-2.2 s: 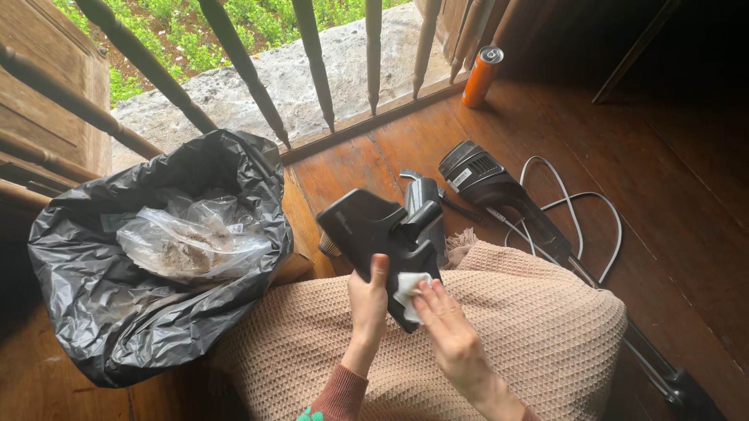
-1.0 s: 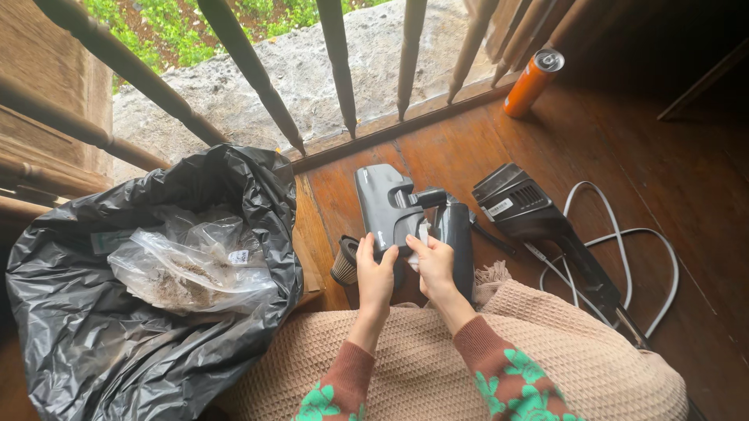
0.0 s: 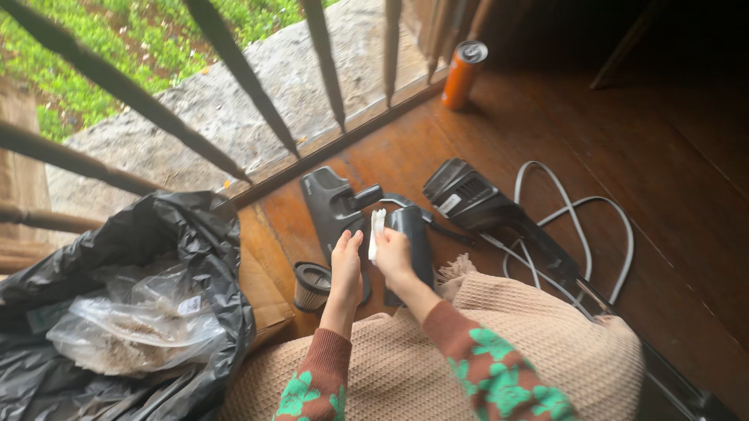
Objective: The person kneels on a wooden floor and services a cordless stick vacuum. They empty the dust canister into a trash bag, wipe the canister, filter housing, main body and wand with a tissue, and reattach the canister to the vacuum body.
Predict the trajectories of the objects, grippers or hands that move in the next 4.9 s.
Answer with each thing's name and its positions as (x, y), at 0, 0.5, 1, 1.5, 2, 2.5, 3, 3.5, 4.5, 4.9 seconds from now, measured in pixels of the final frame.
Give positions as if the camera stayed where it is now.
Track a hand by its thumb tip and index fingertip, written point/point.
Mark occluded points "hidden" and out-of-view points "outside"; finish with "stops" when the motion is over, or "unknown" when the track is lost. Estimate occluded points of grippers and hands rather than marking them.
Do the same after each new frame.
white tissue: (377, 232) (564, 215) (539, 224) (557, 251) (524, 306) (429, 291) (421, 283) (382, 351) outside outside
black stick vacuum body with handle and cord: (474, 202) (474, 202) (469, 209) (468, 232) (439, 304) (394, 308) (386, 309) (383, 315) (394, 307) (396, 305)
left hand: (359, 227)/(349, 224) (467, 262)/(462, 250) (459, 277)/(451, 266) (419, 290)/(418, 282) (330, 326)/(410, 331) outside/(315, 334) (359, 413)/(302, 334) (360, 413)/(309, 341) (362, 405)/(313, 348) (364, 399)/(307, 350)
right hand: (375, 224)/(364, 236) (548, 222)/(553, 216) (522, 244)/(527, 218) (556, 274)/(559, 252) (535, 317)/(539, 311) (450, 295)/(439, 292) (443, 300)/(427, 282) (409, 373)/(389, 344) outside outside/(323, 418)

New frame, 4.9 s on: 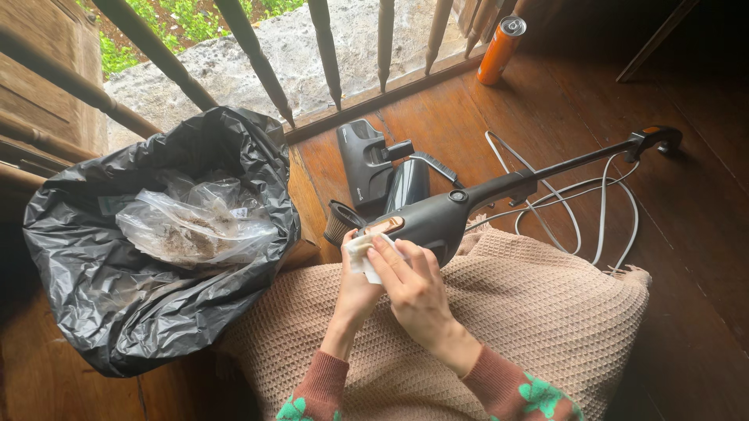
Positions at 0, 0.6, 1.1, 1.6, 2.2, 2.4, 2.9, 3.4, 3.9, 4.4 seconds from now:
white tissue: (364, 255) (390, 235) (373, 251) (427, 217) (474, 204) (540, 185) (474, 203) (451, 215) (445, 214) (430, 213)
black stick vacuum body with handle and cord: (418, 232) (422, 234) (430, 239) (424, 250) stops
left hand: (397, 269)/(353, 226) (411, 284)/(359, 225) (411, 291)/(367, 230) (414, 300)/(367, 231) stops
right hand: (392, 277)/(375, 250) (421, 263)/(402, 229) (400, 278)/(380, 249) (434, 241)/(432, 212) (484, 233)/(482, 208) (533, 210)/(541, 187) (472, 234)/(477, 210) (464, 225)/(460, 213) (461, 220)/(455, 210) (435, 235)/(429, 220)

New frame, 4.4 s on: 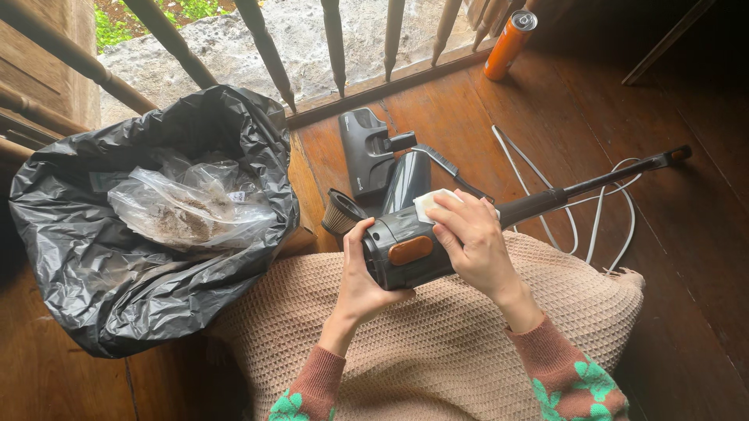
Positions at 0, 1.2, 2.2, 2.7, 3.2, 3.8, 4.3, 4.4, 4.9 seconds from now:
white tissue: (433, 205) (496, 206) (380, 242) (434, 205) (398, 222) (471, 233) (400, 208) (410, 206) (481, 218)
black stick vacuum body with handle and cord: (424, 243) (440, 235) (433, 235) (428, 240) (427, 239) (426, 238) (429, 240) stops
left hand: (413, 293)/(372, 218) (417, 289)/(372, 204) (411, 275)/(369, 209) (415, 273)/(369, 205) (415, 276)/(369, 206) (415, 276)/(370, 207) (415, 276)/(370, 206) (414, 279)/(372, 207) (418, 283)/(379, 202)
right hand: (437, 227)/(431, 212) (490, 222)/(495, 205) (386, 299)/(389, 237) (436, 251)/(446, 197) (390, 288)/(408, 214) (438, 314)/(477, 239) (393, 269)/(410, 200) (404, 265)/(420, 200) (474, 267)/(479, 225)

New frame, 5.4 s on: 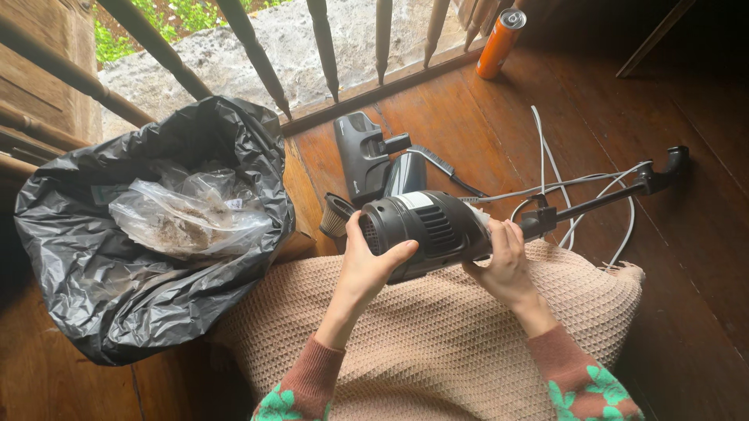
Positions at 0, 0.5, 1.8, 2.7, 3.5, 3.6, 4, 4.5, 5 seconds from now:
white tissue: (480, 219) (415, 234) (428, 224) (404, 242) (481, 217) (482, 216) (500, 227) (504, 231) (474, 219)
black stick vacuum body with handle and cord: (424, 233) (427, 237) (429, 253) (434, 251) (443, 257) (443, 254) (439, 236) (439, 239) (434, 244)
left hand: (412, 245)/(363, 211) (425, 284)/(379, 202) (427, 306)/(393, 218) (432, 303)/(377, 225) (419, 304)/(399, 230) (418, 300)/(400, 225) (431, 290)/(388, 212) (432, 280)/(383, 211) (438, 296)/(383, 214)
right hand: (460, 255)/(478, 218) (399, 313)/(422, 227) (438, 259)/(423, 208) (393, 330)/(404, 244) (488, 240)/(492, 231) (491, 239)/(500, 236) (489, 227)/(500, 230) (514, 237)/(504, 231) (484, 252)/(482, 223)

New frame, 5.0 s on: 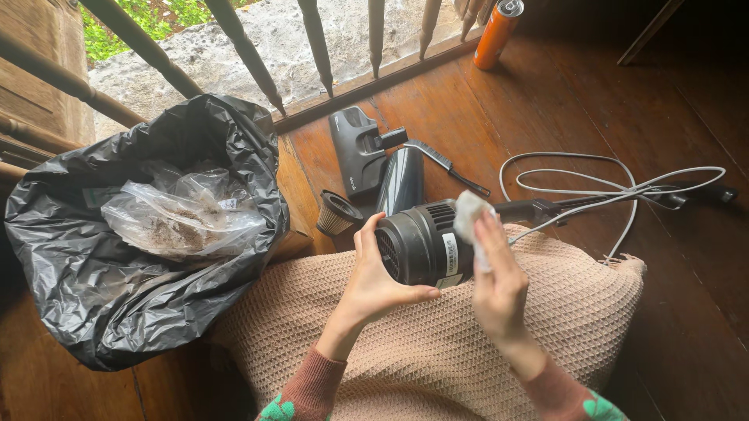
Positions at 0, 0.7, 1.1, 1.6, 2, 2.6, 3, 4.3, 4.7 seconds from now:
white tissue: (470, 218) (403, 219) (424, 261) (393, 227) (402, 247) (473, 218) (406, 250) (487, 192) (454, 212)
left hand: (435, 296)/(378, 213) (434, 295)/(378, 218) (430, 287)/(383, 212) (430, 296)/(388, 219) (436, 304)/(401, 225) (436, 302)/(389, 218) (428, 297)/(389, 215) (437, 295)/(368, 213) (427, 276)/(373, 214)
right hand: (482, 251)/(479, 222) (429, 230)/(408, 220) (437, 303)/(429, 263) (385, 256)/(395, 216) (410, 296)/(408, 240) (472, 281)/(486, 218) (405, 326)/(419, 245) (489, 203)/(493, 187) (480, 229)/(457, 197)

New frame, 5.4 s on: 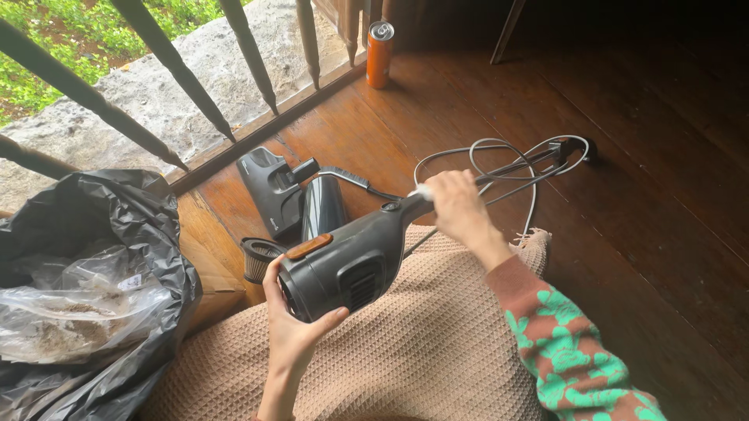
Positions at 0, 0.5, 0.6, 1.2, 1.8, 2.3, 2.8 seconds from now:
white tissue: (423, 192) (439, 186) (450, 181) (525, 150) (511, 147) (490, 155) (468, 163)
black stick vacuum body with handle and cord: (345, 267) (346, 266) (346, 263) (335, 246) (340, 221) (338, 224) (333, 207)
left hand: (348, 311)/(286, 253) (347, 312)/(283, 252) (347, 311)/(288, 249) (333, 282)/(278, 225) (340, 248)/(299, 190) (338, 251)/(305, 194) (319, 221)/(296, 194)
right hand: (441, 202)/(427, 186) (440, 216)/(445, 179) (455, 212)/(457, 172) (535, 155)/(533, 146) (519, 146)/(520, 134) (467, 164)/(466, 156) (477, 169)/(471, 164)

